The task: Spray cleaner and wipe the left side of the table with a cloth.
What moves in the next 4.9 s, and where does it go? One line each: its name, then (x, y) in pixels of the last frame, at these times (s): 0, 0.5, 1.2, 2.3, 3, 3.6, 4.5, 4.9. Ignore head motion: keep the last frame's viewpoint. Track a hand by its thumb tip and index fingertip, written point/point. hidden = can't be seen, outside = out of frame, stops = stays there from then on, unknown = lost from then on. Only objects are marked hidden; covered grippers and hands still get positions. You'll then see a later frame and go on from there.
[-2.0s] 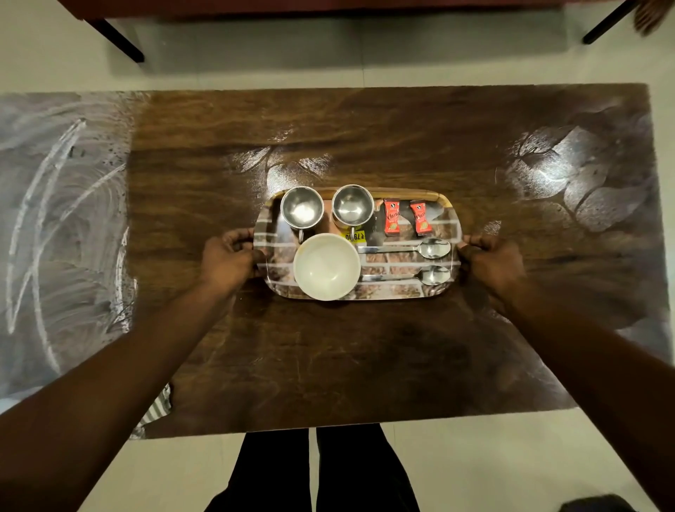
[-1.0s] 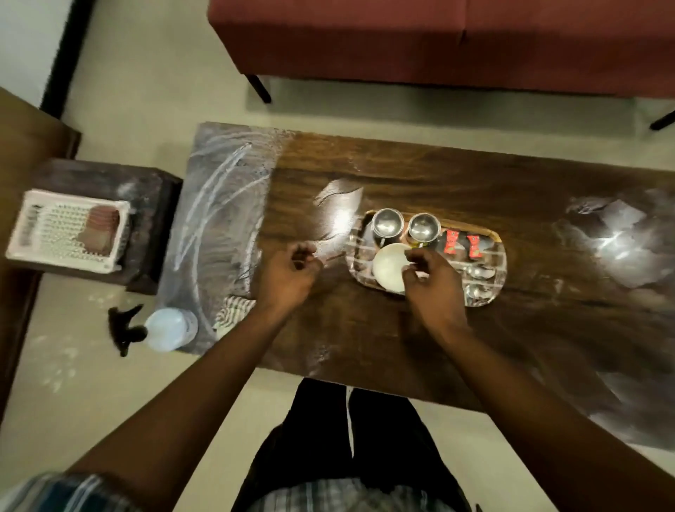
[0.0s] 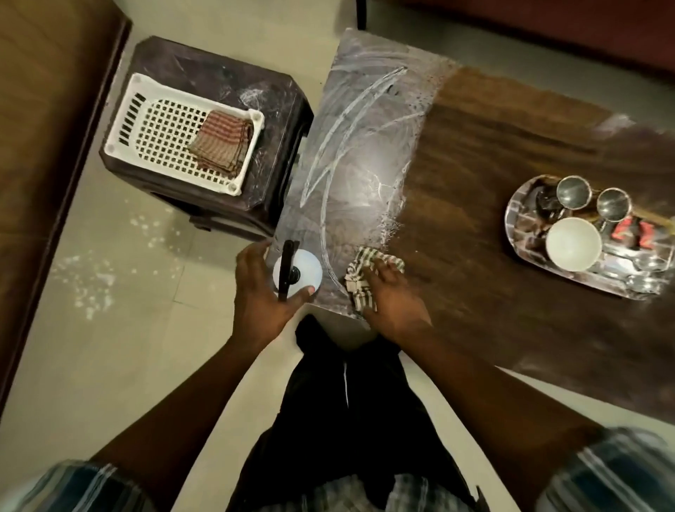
white spray bottle with black trigger: (295, 273) (308, 254) (354, 178) (374, 152) (333, 151) (325, 157) (322, 209) (321, 229)
green and white checked cloth: (370, 274) (373, 265) (491, 97) (476, 74) (361, 74) (334, 68) (366, 174) (408, 146)
left hand: (310, 288)/(274, 246) (321, 232)/(319, 207) (384, 113)/(371, 143) (415, 87)/(401, 114) (357, 88)/(346, 111) (343, 89)/(337, 121) (357, 158)/(344, 175) (361, 182)/(344, 199)
right hand: (364, 308)/(365, 265) (356, 281)/(364, 258) (478, 100)/(486, 97) (461, 87)/(480, 63) (364, 100)/(358, 74) (344, 74)/(331, 49) (379, 196)/(358, 166) (399, 170)/(405, 139)

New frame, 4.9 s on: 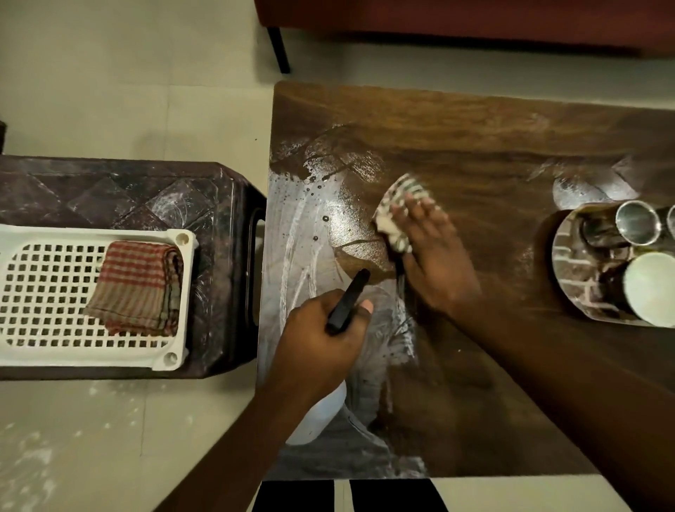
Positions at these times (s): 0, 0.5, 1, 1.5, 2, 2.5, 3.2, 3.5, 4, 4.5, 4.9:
white spray bottle with black trigger: (324, 373) (324, 465) outside outside outside outside (247, 467) (264, 431) (280, 392) (276, 392) (246, 446)
green and white checked cloth: (402, 211) (424, 265) (436, 340) (427, 442) (359, 393) (300, 396) (338, 257) (291, 317) (284, 221) (276, 151) (317, 418)
left hand: (367, 300)/(348, 327) (368, 384)/(356, 401) (388, 481)/(372, 483) (338, 508)/(345, 511) outside (258, 478)/(257, 500) (279, 377)/(271, 404) (287, 347)/(293, 361) (286, 315)/(294, 329) (284, 317)/(288, 319) (253, 362)/(263, 384)
right hand: (402, 250)/(397, 205) (417, 315)/(408, 269) (441, 383)/(431, 332) (431, 485)/(422, 432) (368, 434)/(358, 382) (332, 416)/(308, 372) (355, 286)/(334, 248) (322, 357)/(290, 328) (297, 251)/(275, 215) (294, 189)/(268, 154) (339, 442)/(301, 420)

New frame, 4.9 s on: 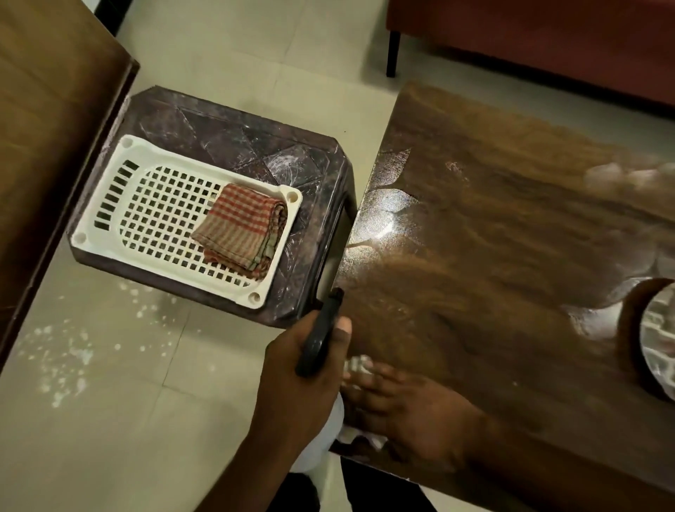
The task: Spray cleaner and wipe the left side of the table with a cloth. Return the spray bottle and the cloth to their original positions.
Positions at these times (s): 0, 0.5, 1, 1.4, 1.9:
white spray bottle with black trigger: (317, 393) outside outside outside (78, 175)
green and white checked cloth: (359, 399) (328, 457) (184, 466) (176, 264) (219, 219)
left hand: (340, 321)/(344, 344) (196, 458)/(206, 481) outside outside (81, 148)/(91, 127)
right hand: (374, 428)/(343, 396) (312, 499)/(315, 447) (164, 466)/(176, 417) (153, 267)/(175, 250) (208, 216)/(224, 216)

